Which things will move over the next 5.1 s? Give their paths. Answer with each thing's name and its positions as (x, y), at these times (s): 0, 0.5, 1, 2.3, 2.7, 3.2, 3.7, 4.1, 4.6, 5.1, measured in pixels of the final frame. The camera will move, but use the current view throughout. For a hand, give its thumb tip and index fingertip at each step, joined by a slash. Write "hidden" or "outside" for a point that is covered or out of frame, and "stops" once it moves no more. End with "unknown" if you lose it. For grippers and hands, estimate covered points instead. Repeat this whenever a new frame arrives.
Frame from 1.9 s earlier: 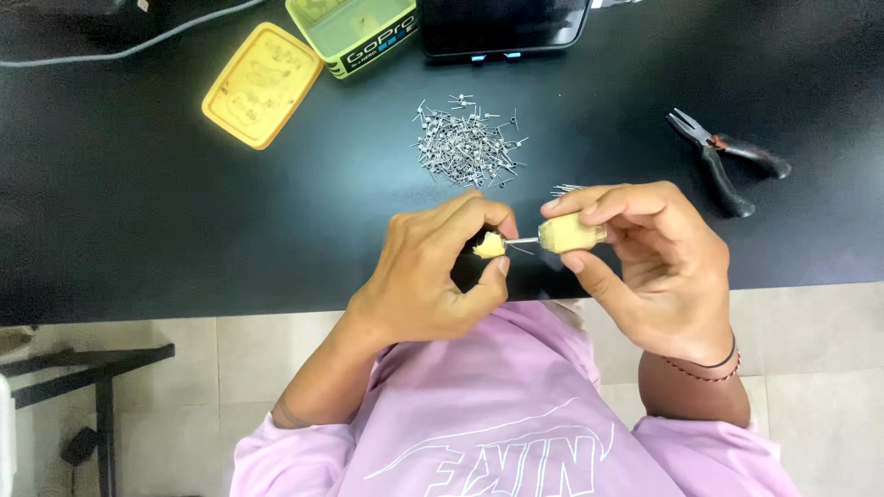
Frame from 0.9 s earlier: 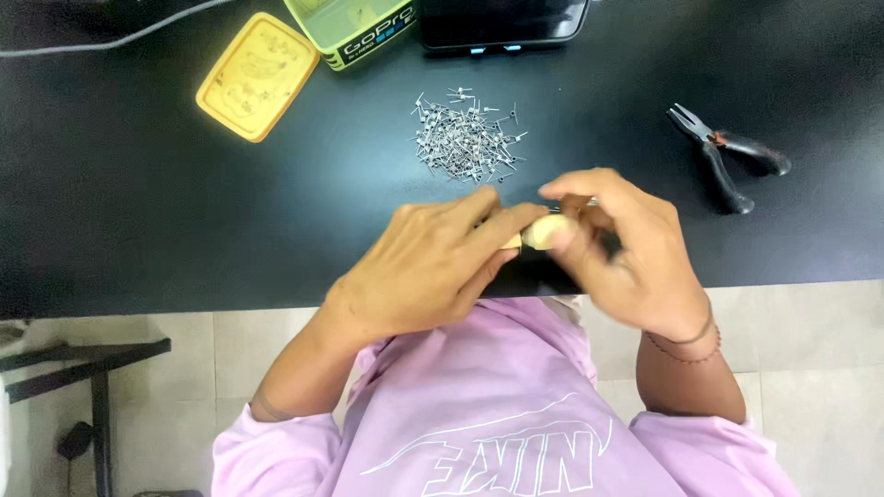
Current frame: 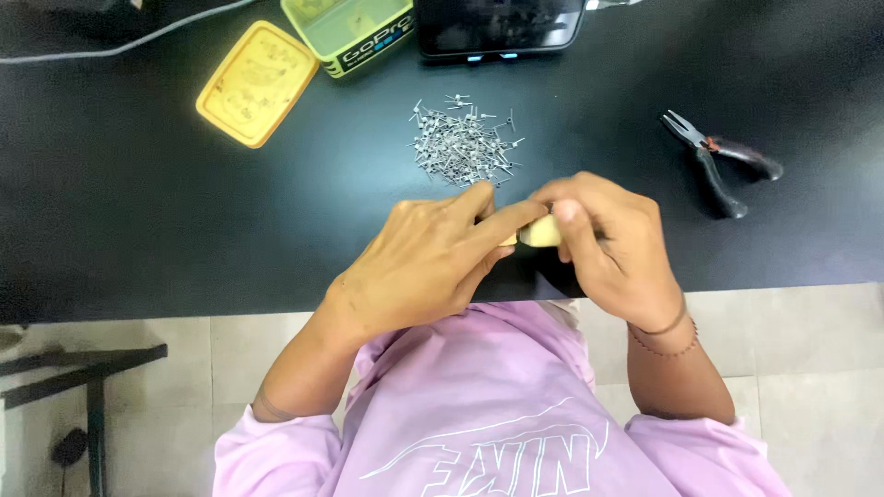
black-handled rod tool with yellow tape: (508, 240) (507, 232) hidden (494, 291) (480, 245) (490, 238) (500, 245) (506, 244) (503, 235) (501, 230)
yellow cylindrical winding tool: (544, 232) (548, 227) hidden hidden (574, 261) (550, 227) (545, 239) (547, 238) (544, 230) (544, 223)
thin metal wire: hidden hidden hidden (518, 280) (513, 255) (519, 246) (519, 254) (520, 260) (515, 252) (516, 240)
left hand: (503, 244)/(538, 211) (509, 231)/(500, 224) (401, 192)/(435, 128) (497, 298)/(504, 285) (484, 260)/(497, 239) (489, 253)/(508, 233) (504, 260)/(505, 232) (505, 247)/(527, 220) (502, 243)/(517, 219) (507, 238)/(512, 222)
right hand: (573, 203)/(573, 260) (567, 210)/(556, 250) (601, 228)/(597, 219) (550, 252)/(527, 275) (532, 282)/(515, 255) (551, 253)/(564, 211) (543, 238)/(555, 223) (544, 255)/(562, 221) (543, 246)/(556, 223) (545, 238)/(564, 214)

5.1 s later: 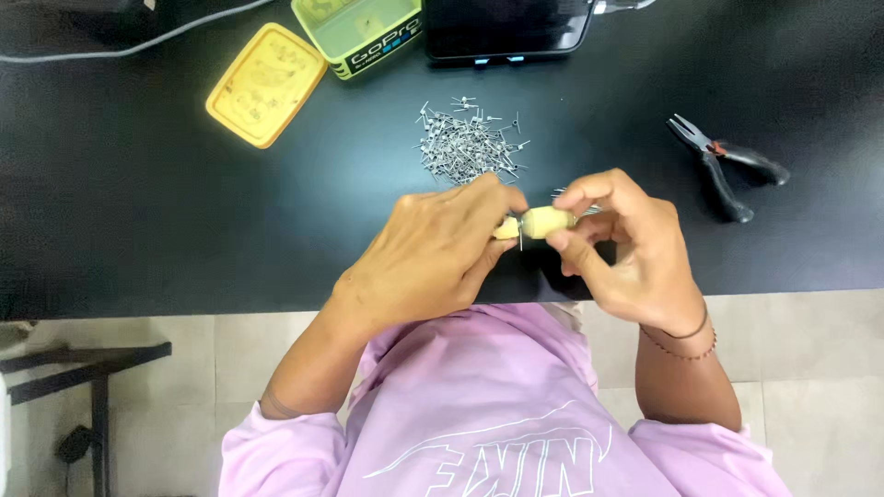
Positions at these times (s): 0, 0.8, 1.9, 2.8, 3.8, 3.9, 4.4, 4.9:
black-handled rod tool with yellow tape: (506, 229) hidden (503, 291) (490, 245) (507, 245) (514, 253) (511, 241) (518, 242)
yellow cylindrical winding tool: (548, 222) hidden hidden hidden (551, 241) (552, 247) (553, 236) (557, 237)
thin metal wire: hidden hidden (523, 286) (524, 261) (520, 274) (527, 205) (529, 236) hidden
left hand: (511, 237)/(516, 221) (395, 184)/(420, 141) (503, 296)/(511, 283) (497, 261)/(510, 242) (511, 258)/(514, 237) (513, 262)/(509, 236) (513, 247)/(506, 233) (511, 243)/(532, 220)
right hand: (550, 238)/(569, 213) (599, 226)/(591, 220) (554, 252)/(535, 273) (540, 271)/(528, 258) (550, 241)/(559, 220) (555, 229)/(577, 255) (557, 213)/(572, 244) (571, 198)/(581, 260)

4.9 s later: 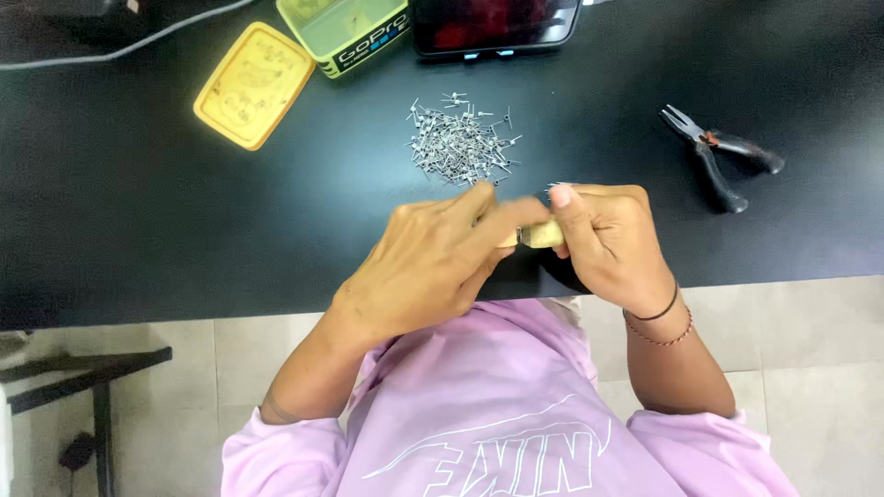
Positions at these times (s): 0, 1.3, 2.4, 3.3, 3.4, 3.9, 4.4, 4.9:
black-handled rod tool with yellow tape: (508, 240) (449, 169) (496, 291) (497, 278) (495, 268) (485, 248) (494, 240) (500, 240)
yellow cylindrical winding tool: (547, 233) hidden (616, 276) (606, 282) (601, 279) (569, 233) (537, 233) (539, 231)
thin metal wire: hidden hidden (540, 275) (513, 282) (512, 276) (515, 253) (523, 268) (513, 258)
left hand: (501, 241)/(521, 218) (433, 175)/(428, 162) (494, 297)/(505, 274) (500, 293)/(513, 270) (504, 281)/(521, 258) (495, 262)/(500, 243) (498, 252)/(502, 233) (498, 248)/(517, 218)
right hand: (560, 194)/(573, 256) (603, 218)/(601, 217) (557, 241)/(547, 250) (545, 255)/(531, 274) (535, 265)/(536, 274) (560, 258)/(587, 225) (540, 240)/(549, 217) (538, 248)/(552, 206)

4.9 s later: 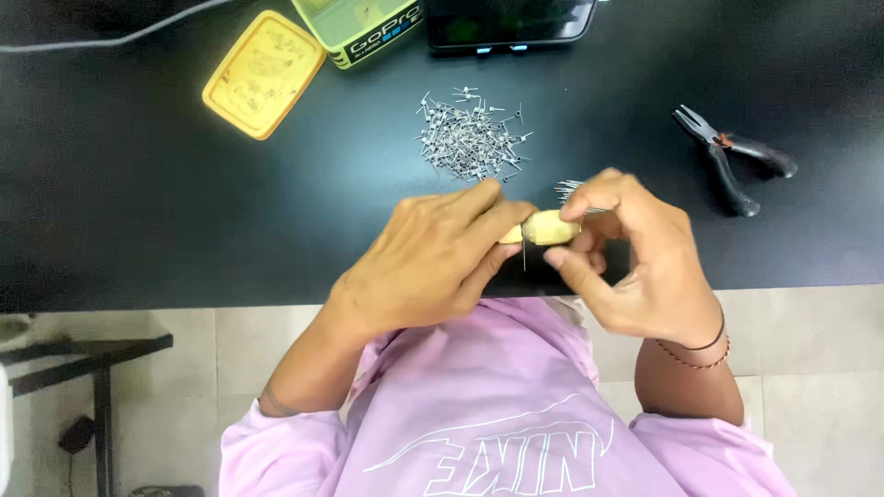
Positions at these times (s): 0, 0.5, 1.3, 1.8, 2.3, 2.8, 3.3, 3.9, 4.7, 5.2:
black-handled rod tool with yellow tape: (511, 236) (511, 232) (506, 231) (525, 234) (517, 229) (521, 230) (505, 216) (458, 188) (476, 263) (495, 294)
yellow cylindrical winding tool: (551, 228) (554, 227) (547, 230) (559, 224) (556, 223) (562, 224) (600, 197) (625, 219) (660, 250) hidden
thin metal wire: (524, 254) (525, 259) (517, 191) (530, 199) (529, 218) (536, 219) (519, 209) hidden hidden hidden
thin metal wire: hidden hidden hidden hidden hidden hidden hidden hidden (566, 221) (529, 273)
left hand: (509, 244)/(529, 214) (512, 239)/(505, 220) (506, 238)/(544, 207) (516, 237)/(558, 210) (508, 215)/(507, 223) (521, 233)/(510, 223) (512, 235)/(502, 216) (454, 208)/(447, 196) (471, 273)/(477, 242) (492, 300)/(501, 284)
right hand: (549, 245)/(565, 203) (538, 243)/(550, 212) (544, 250)/(562, 218) (589, 186)/(575, 257) (583, 185)/(585, 259) (569, 203)/(573, 245) (597, 214)/(597, 193) (624, 219)/(624, 220) (606, 221)/(596, 201) (565, 234)/(536, 261)

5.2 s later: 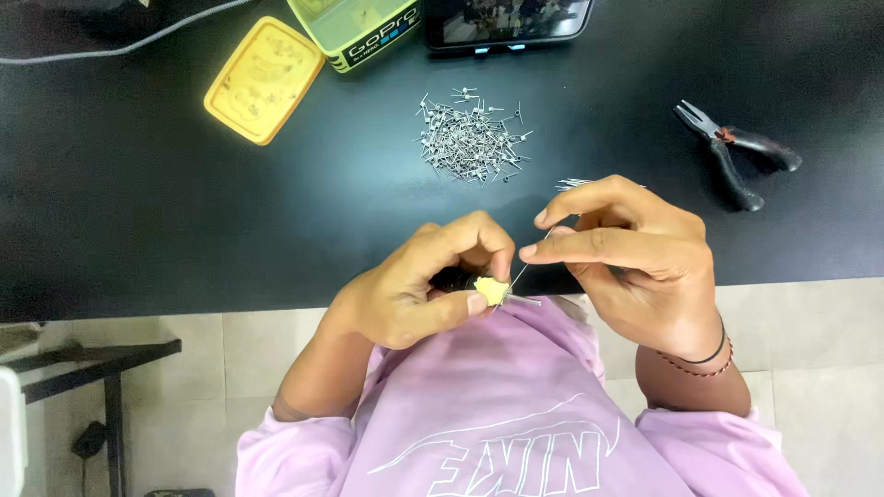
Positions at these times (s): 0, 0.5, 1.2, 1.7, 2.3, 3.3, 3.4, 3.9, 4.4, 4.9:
black-handled rod tool with yellow tape: (490, 290) (486, 258) (486, 234) (500, 236) (505, 237) (508, 228) (506, 228) (507, 218) (458, 168) (495, 261)
yellow cylindrical winding tool: hidden hidden (561, 224) (544, 229) (547, 229) (549, 220) (548, 222) (584, 202) (618, 224) (659, 250)
thin metal wire: (525, 268) (503, 269) (517, 235) (521, 270) (520, 231) (522, 218) (520, 219) (521, 208) hidden hidden
left hand: (488, 296)/(496, 279) (495, 273)/(512, 253) (491, 247)/(499, 227) (503, 249)/(505, 230) (508, 245)/(498, 223) (507, 223)/(500, 220) (506, 221)/(498, 220) (509, 233)/(501, 204) (446, 183)/(444, 169) (496, 270)/(497, 242)
right hand: (560, 228)/(531, 256) (567, 231)/(526, 251) (558, 245)/(572, 214) (547, 233)/(553, 204) (545, 233)/(554, 213) (565, 194)/(576, 243) (566, 190)/(572, 249) (576, 220)/(580, 194) (619, 214)/(615, 214) (599, 225)/(594, 212)

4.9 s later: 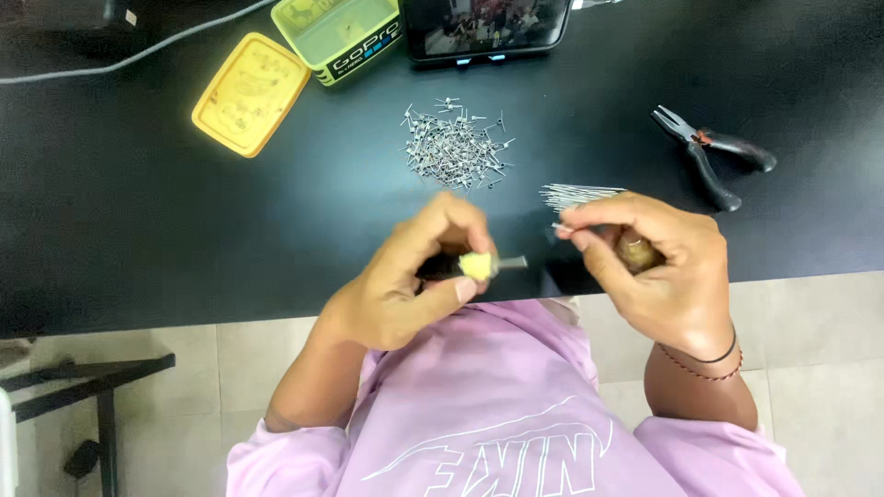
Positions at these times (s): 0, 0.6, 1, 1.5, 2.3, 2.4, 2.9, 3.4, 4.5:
black-handled rod tool with yellow tape: (475, 265) (493, 293) (494, 260) (483, 246) (508, 247) (515, 251) (510, 248) (505, 243) (427, 170)
yellow cylindrical winding tool: (635, 250) (608, 243) (587, 237) (562, 230) (542, 241) (549, 245) (543, 242) (540, 236) hidden
thin metal wire: (555, 229) (516, 285) (513, 268) (512, 249) (518, 208) (521, 214) hidden hidden hidden
left hand: (476, 274)/(477, 246) (493, 300)/(498, 283) (498, 277)/(520, 252) (490, 260)/(496, 237) (509, 263)/(499, 225) (509, 260)/(532, 222) (505, 253)/(531, 224) (501, 250)/(534, 216) (383, 193)/(405, 164)
right hand: (578, 227)/(573, 215) (543, 258)/(526, 277) (539, 256)/(528, 263) (559, 250)/(582, 214) (543, 226)/(569, 243) (562, 204)/(597, 254) (560, 205)/(579, 258) (563, 199)/(556, 257) (588, 226)/(587, 214)

